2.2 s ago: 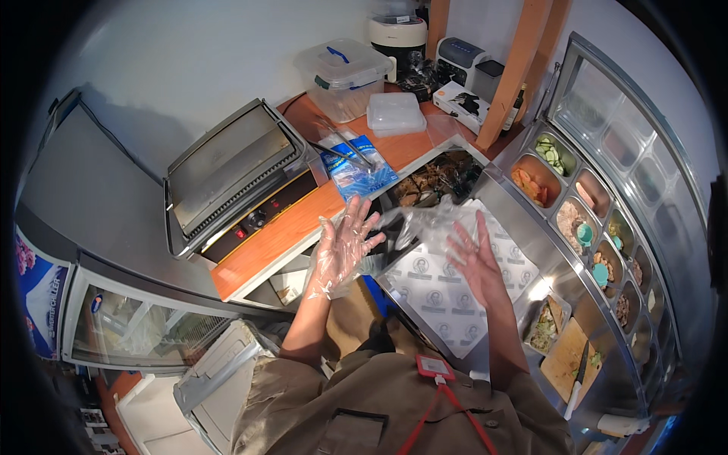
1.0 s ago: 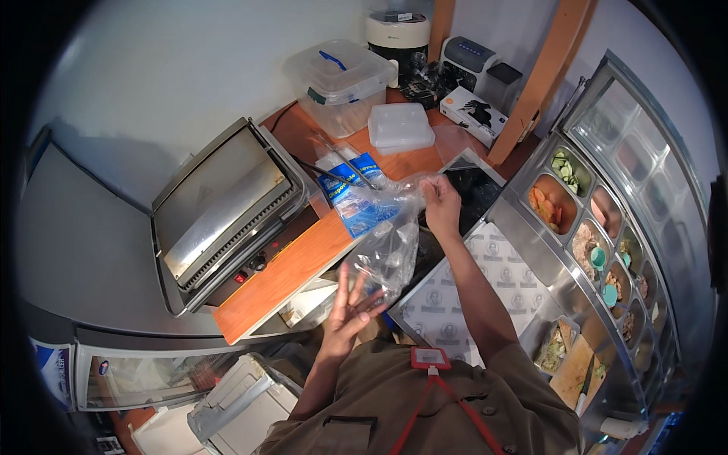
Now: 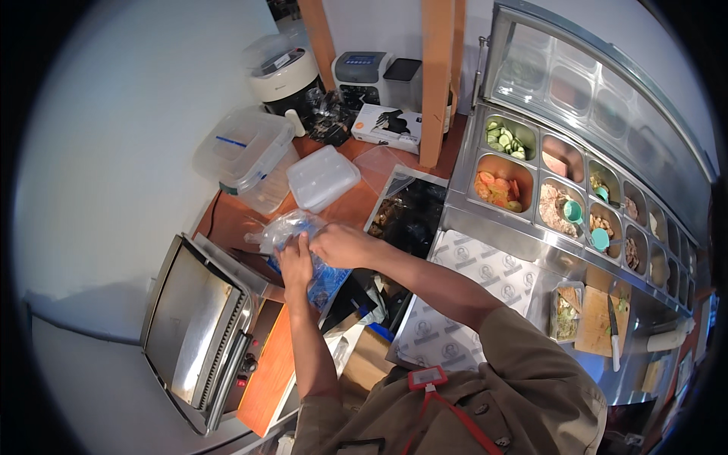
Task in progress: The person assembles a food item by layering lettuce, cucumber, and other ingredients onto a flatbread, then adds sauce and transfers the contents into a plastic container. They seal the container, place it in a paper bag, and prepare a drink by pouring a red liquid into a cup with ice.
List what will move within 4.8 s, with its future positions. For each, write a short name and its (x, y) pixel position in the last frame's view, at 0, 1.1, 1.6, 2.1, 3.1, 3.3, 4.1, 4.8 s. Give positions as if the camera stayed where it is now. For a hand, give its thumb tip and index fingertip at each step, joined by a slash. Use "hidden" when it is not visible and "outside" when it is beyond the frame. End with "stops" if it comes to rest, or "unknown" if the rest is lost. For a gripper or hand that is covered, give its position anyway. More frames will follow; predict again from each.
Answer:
clear disposable plastic gloves: (284, 231) (335, 257) hidden hidden hidden hidden hidden hidden
clear lidded food container with salad: (566, 312) (567, 304) (552, 296) (572, 329) hidden hidden hidden hidden
left hand: (302, 235)/(302, 232) (500, 284)/(505, 271) (533, 288)/(524, 280) (563, 366)/(560, 354) unknown
right hand: (325, 255)/(325, 252) (542, 324)/(574, 302) (535, 320)/(562, 305) (542, 349)/(575, 338) unknown

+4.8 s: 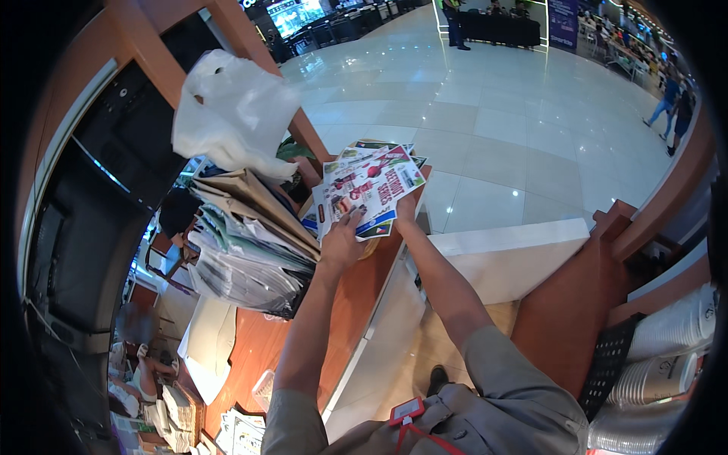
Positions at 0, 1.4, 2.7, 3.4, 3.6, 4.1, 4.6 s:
clear lidded food container with salad: (266, 390) (266, 390) (258, 401) (249, 370) stops
stack of red and white flyers: (371, 188) (358, 201) stops
wooden serving tray: hidden (491, 255) (314, 381) (281, 380) stops
left hand: (369, 242)/(356, 210) (369, 358)/(366, 354) (266, 419)/(268, 426) (223, 368)/(220, 366) (190, 387)/(193, 391) (186, 404)/(184, 400) (174, 400)/(175, 399)
right hand: (392, 183)/(395, 176) (560, 262)/(568, 222) (316, 350)/(302, 334) (322, 330)/(316, 323) (383, 322)/(378, 314) (397, 388)/(394, 382) (377, 400)/(375, 393)

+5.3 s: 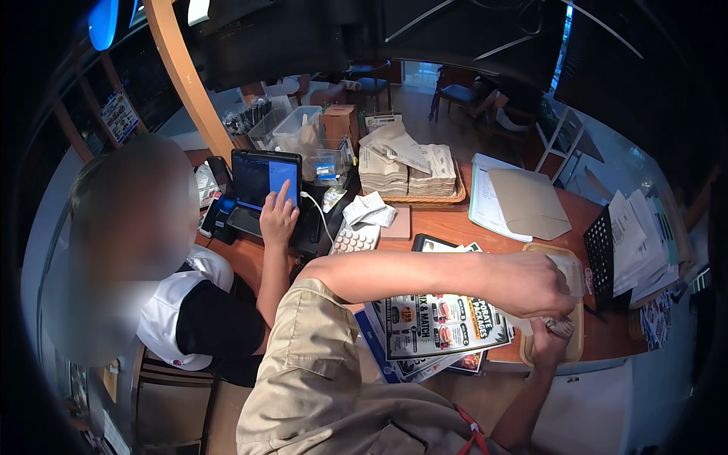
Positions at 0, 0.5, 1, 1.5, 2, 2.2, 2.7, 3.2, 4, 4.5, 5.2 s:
printed brown paper napkins: (551, 324) (586, 348) (615, 341) (602, 312) (562, 327) (558, 322) (563, 319) stops
black plastic utensil: hidden hidden hidden hidden (232, 117) (206, 82) (549, 176) (571, 312) (568, 321) stops
left hand: (548, 323)/(553, 305) (268, 115)/(269, 106) (274, 198)/(277, 196) (270, 191)/(275, 184) (209, 109)/(211, 105) (280, 177)/(287, 166) (539, 165)/(551, 162) (536, 329)/(543, 333) outside unknown
right hand: (531, 313)/(551, 289) (596, 356)/(599, 349) (610, 353)/(614, 346) (592, 331)/(603, 315) (556, 350)/(553, 333) (555, 347)/(544, 331) (561, 347)/(563, 319) (468, 447)/(475, 438) outside outside outside

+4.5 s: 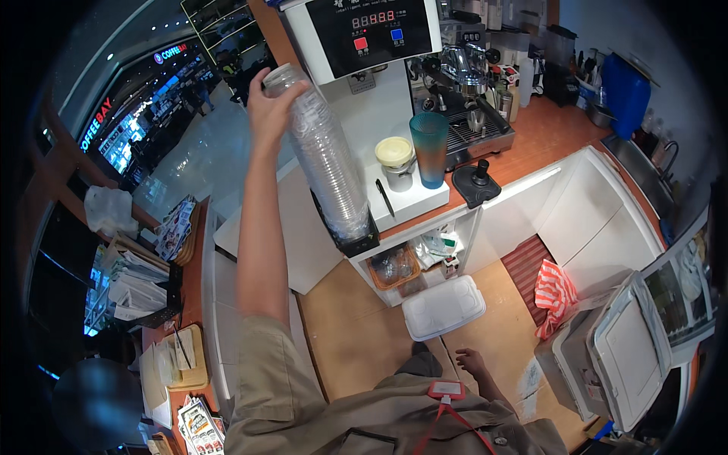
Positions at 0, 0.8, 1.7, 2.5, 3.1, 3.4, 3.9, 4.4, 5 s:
clear plastic cup: (289, 89) (398, 369) (433, 404) (445, 386) (443, 384) (431, 360) (424, 345) (432, 327) (424, 366)
white cooler lid: (442, 307) (442, 307) (435, 275) (453, 287) (455, 287) (454, 289) (449, 291) (439, 285) (431, 282)
translucent white ice scoop: hidden hidden (436, 305) (442, 308) (439, 316) (438, 318) (434, 321) (431, 316) (433, 306)
left hand: (305, 82)/(263, 70) (392, 381)/(396, 368) (431, 407)/(428, 405) (444, 385)/(434, 385) (443, 382)/(432, 384) (433, 361)/(421, 361) (427, 351)/(410, 344) (422, 341)/(414, 327) (426, 362)/(412, 361)
right hand: (460, 360)/(457, 354) (496, 320)/(491, 321) (447, 304)/(445, 304) (453, 298)/(447, 294) (447, 302)/(439, 300) (446, 303)/(439, 301) (442, 306)/(435, 304) (436, 307)/(430, 307) (445, 294)/(446, 291)

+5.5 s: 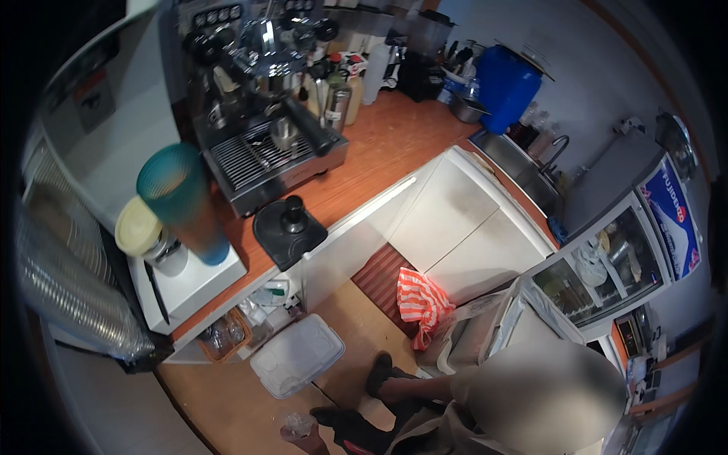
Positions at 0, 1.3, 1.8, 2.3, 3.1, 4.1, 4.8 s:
clear plastic cup: (298, 428) (419, 112) stops
plastic bottle of red drink: hidden (533, 106) (522, 124) (540, 108) (546, 132) (495, 109) (456, 129)
small bottle cap: hidden (541, 93) (534, 105) (552, 97) (574, 144) (507, 79) (478, 63)
left hand: (310, 423)/(289, 420) (407, 137)/(386, 107) (414, 84)/(403, 79) (478, 116)/(479, 115) (526, 116)/(524, 122) (491, 142)/(479, 118) (466, 149)/(452, 129)
right hand: (385, 399)/(387, 396) (534, 125)/(531, 128) (528, 108)/(534, 108) (548, 101)/(552, 103) (575, 157)/(571, 160) (505, 94)/(504, 92) (475, 81)/(471, 78)

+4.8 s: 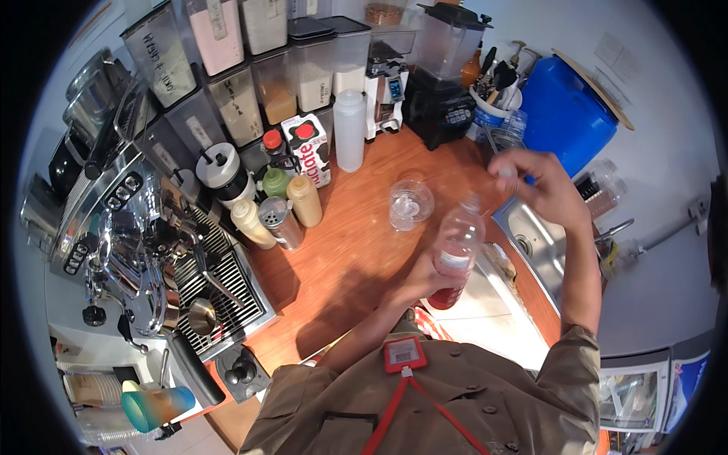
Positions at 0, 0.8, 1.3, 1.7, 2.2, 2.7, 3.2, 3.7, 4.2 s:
plastic bottle of red drink: (455, 253) (480, 248) (492, 246) stops
left hand: (465, 279)/(458, 234) (473, 247)/(490, 239) (481, 245)/(505, 236) (488, 250)/(505, 237) (495, 256)/(497, 241) (492, 261)/(491, 245) (497, 261)/(496, 244) (498, 261)/(497, 243) (500, 261)/(502, 242)
right hand: (497, 188)/(493, 177) (465, 207)/(459, 202) (472, 203)/(465, 199) (475, 206)/(469, 203) (473, 213)/(467, 206) (472, 217)/(466, 209) (476, 218)/(469, 209) stops

